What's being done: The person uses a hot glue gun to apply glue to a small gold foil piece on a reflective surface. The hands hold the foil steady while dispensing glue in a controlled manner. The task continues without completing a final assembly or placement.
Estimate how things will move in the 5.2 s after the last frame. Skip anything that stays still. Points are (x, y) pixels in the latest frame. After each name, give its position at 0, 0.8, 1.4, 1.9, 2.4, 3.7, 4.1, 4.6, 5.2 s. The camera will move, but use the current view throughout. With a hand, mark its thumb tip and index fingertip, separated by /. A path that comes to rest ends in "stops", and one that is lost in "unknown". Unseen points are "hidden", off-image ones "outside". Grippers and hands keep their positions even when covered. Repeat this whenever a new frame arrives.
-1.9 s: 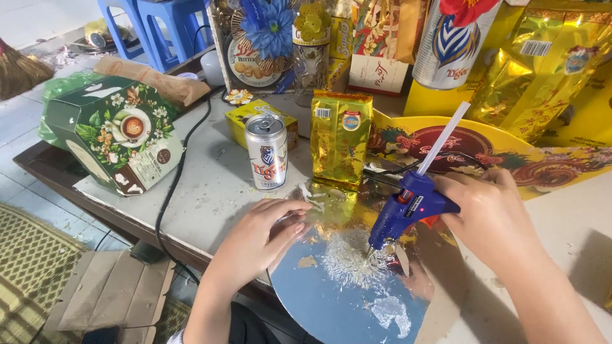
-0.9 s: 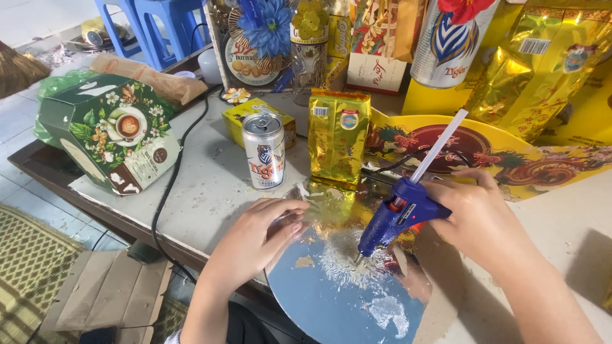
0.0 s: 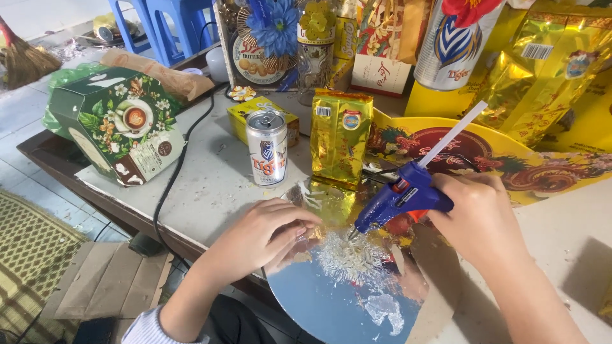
blue hot glue gun: (402, 198) (406, 195) (426, 207) (430, 205) (431, 210) (439, 215) (437, 215) stops
left hand: (301, 227)/(320, 224) (311, 177)/(328, 185) (347, 185)/(357, 184) (348, 191)/(371, 187) (350, 188)/(368, 186) (347, 202)/(376, 197) (355, 183)/(372, 186) (349, 190)/(378, 185) (339, 182)/(372, 176)
right hand: (440, 199)/(432, 195) (446, 205)/(440, 198) (437, 211)/(448, 201) (440, 205)/(453, 205) (444, 210)/(459, 218) (456, 221)/(458, 218) (454, 222)/(455, 218) (453, 222)/(452, 213) (445, 216)/(468, 229)

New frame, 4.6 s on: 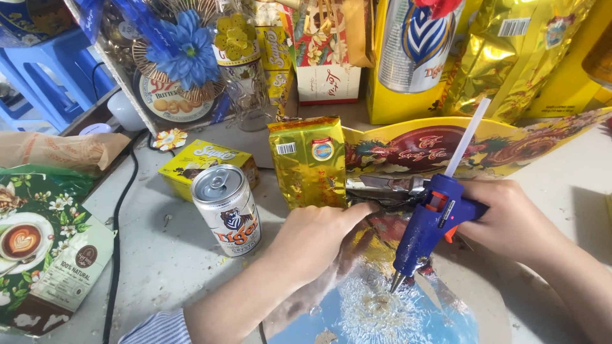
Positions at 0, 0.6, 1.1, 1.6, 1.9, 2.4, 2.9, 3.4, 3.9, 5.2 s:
blue hot glue gun: (434, 217) (434, 218) (432, 218) (430, 219) (428, 220) (427, 219) (426, 219) (426, 218) (424, 219) (415, 221)
left hand: (343, 226)/(371, 208) (328, 220)/(362, 201) (322, 220)/(357, 204) (331, 223)/(367, 207) (333, 228)/(360, 212) (331, 230)/(360, 218) (331, 226)/(355, 214) (331, 227)/(353, 218) (331, 224)/(352, 216) (349, 235)/(323, 248)
right hand: (455, 218)/(450, 209) (445, 215)/(473, 222) (446, 217)/(467, 219) (444, 216)/(460, 216) (445, 219)/(463, 219) (447, 219)/(456, 218) (451, 218)/(457, 218) (444, 218)/(457, 219) (445, 217)/(450, 214) (450, 220)/(449, 208)

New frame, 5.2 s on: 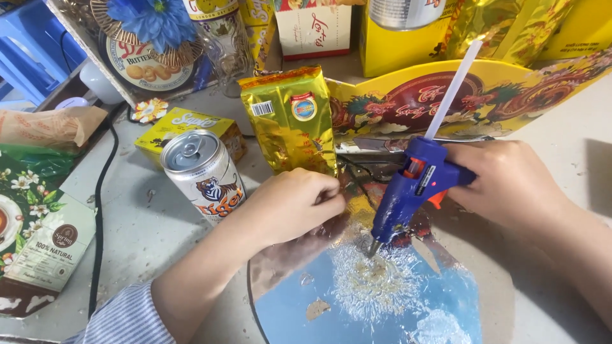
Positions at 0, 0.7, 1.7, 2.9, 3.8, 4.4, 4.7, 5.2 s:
blue hot glue gun: (414, 184) (414, 199) (417, 196) (408, 194) (427, 182) (436, 190) (432, 194) (423, 182)
left hand: (342, 202)/(314, 217) (351, 211)/(335, 207) (353, 212)/(337, 203) (346, 210)/(339, 200) (352, 212)/(338, 192) (351, 212)/(343, 204) stops
right hand: (451, 181)/(450, 169) (437, 191)/(437, 173) (445, 192)/(440, 172) (447, 197)/(440, 181) (445, 180)/(436, 171) (451, 169)/(442, 161) (452, 170)/(437, 159) (463, 175)/(435, 152)

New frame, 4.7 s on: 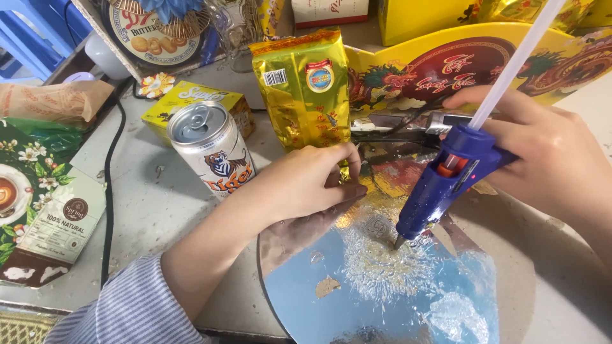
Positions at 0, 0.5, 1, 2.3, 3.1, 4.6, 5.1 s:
blue hot glue gun: (451, 175) (442, 163) (435, 176) (437, 171) (440, 159) (454, 163) (436, 164)
right hand: (475, 150)/(459, 138) (487, 155)/(458, 131) (465, 157)/(461, 139) (467, 165)/(452, 144) (487, 154)/(473, 132) (472, 148)/(480, 133) (463, 154)/(480, 148)

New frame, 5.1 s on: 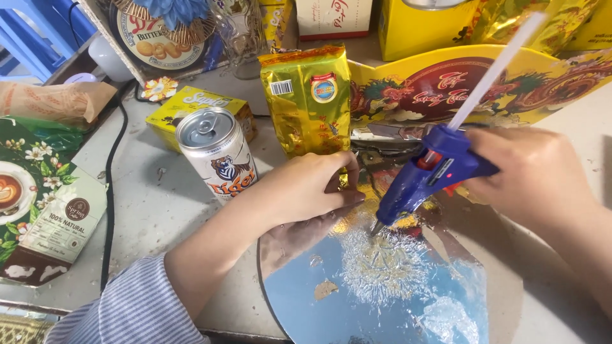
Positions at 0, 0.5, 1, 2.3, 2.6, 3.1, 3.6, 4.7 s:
blue hot glue gun: (431, 172) (425, 186) (425, 193) (435, 191) (429, 182) (433, 187) stops
right hand: (457, 163)/(472, 158) (461, 175)/(455, 164) (457, 178)/(466, 182) (459, 166)/(469, 168) (461, 155)/(472, 164) (458, 165)/(461, 163) (460, 173)/(461, 158) (458, 168)/(469, 165)

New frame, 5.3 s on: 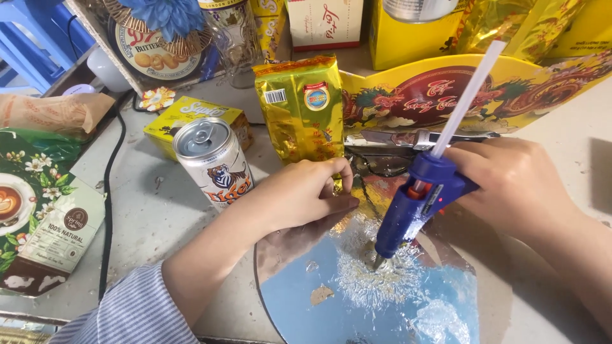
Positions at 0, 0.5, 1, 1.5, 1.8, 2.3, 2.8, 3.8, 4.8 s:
blue hot glue gun: (421, 199) (421, 189) (424, 196) (428, 197) (453, 168) (486, 246) (484, 265) (487, 259) (501, 252)
left hand: (361, 201)/(346, 195) (358, 201)/(347, 195) (362, 201)/(346, 196) (361, 201)/(349, 196) (359, 203)/(346, 194) (356, 203)/(341, 199) (351, 207)/(337, 204) (346, 204)/(336, 204) (347, 204)/(335, 206)
right hand: (445, 181)/(447, 165) (452, 165)/(456, 169) (453, 168)/(449, 165) (445, 169)/(448, 166) (439, 174)/(441, 151) (471, 220)/(484, 209) (517, 203)/(484, 213) (483, 194)/(474, 202) (468, 185)/(495, 197)

